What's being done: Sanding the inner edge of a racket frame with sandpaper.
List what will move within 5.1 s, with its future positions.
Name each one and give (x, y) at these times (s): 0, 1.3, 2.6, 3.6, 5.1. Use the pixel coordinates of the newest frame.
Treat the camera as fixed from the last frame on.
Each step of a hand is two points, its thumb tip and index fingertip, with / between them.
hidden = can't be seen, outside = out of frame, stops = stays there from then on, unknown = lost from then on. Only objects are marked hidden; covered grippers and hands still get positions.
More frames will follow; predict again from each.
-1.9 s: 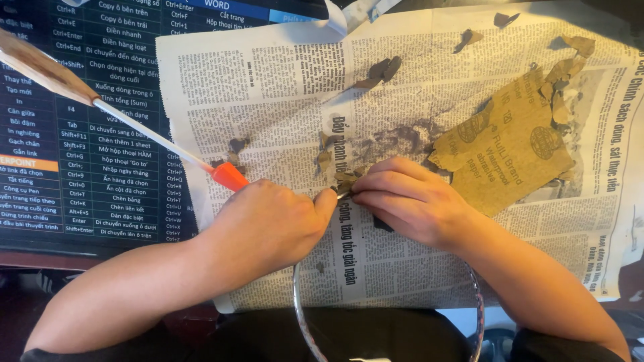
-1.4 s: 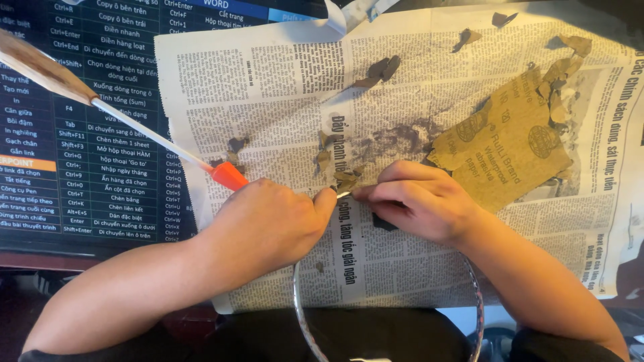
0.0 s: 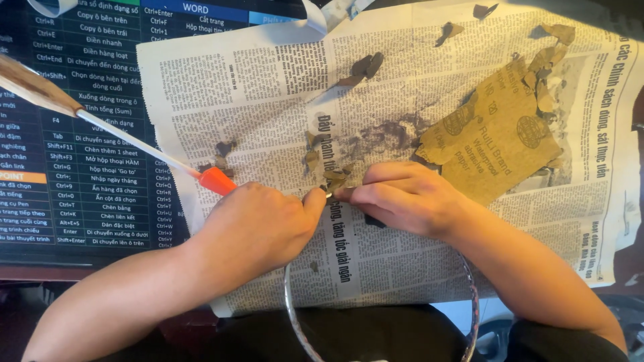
small folded sandpaper piece: (339, 193) (358, 190) (355, 182) (350, 186) (355, 185)
right hand: (354, 202)/(352, 193) (370, 204)/(369, 194) (359, 196)/(358, 178) (356, 196)/(356, 182) (368, 203)/(354, 187)

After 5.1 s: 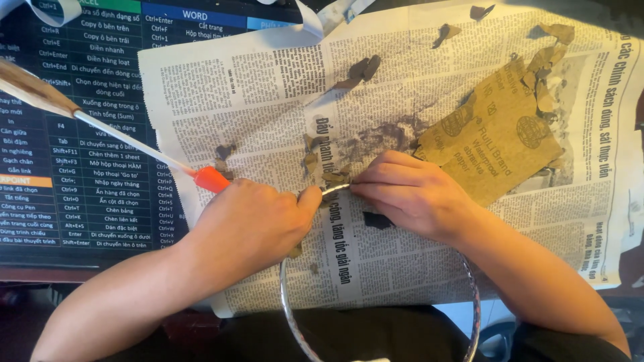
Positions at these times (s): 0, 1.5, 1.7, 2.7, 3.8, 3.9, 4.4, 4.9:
right hand: (368, 204)/(353, 188) (380, 212)/(367, 189) (368, 207)/(365, 189) (364, 192)/(371, 174) (363, 190)/(370, 176) (359, 191)/(365, 177) (365, 194)/(358, 178) (358, 193)/(356, 183)

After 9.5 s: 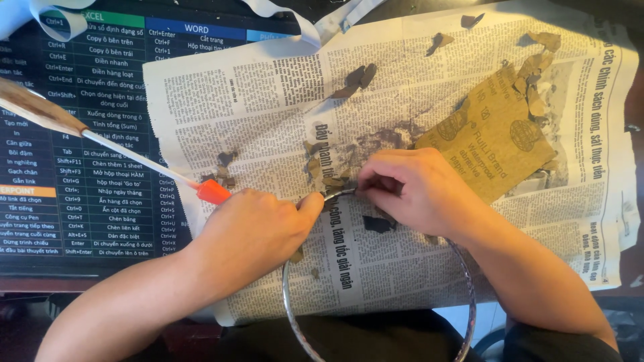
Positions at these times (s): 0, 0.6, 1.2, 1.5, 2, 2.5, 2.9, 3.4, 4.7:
small folded sandpaper piece: (355, 185) (341, 188) (350, 186) (342, 186) (353, 185) (341, 187) (343, 185) (355, 185) (334, 192)
right hand: (362, 196)/(362, 185) (354, 197)/(355, 185) (361, 196)/(361, 184) (355, 196)/(357, 185) (364, 195)/(362, 183) (356, 198)/(354, 187) (357, 196)/(355, 185) (364, 196)/(365, 183) (353, 210)/(340, 195)

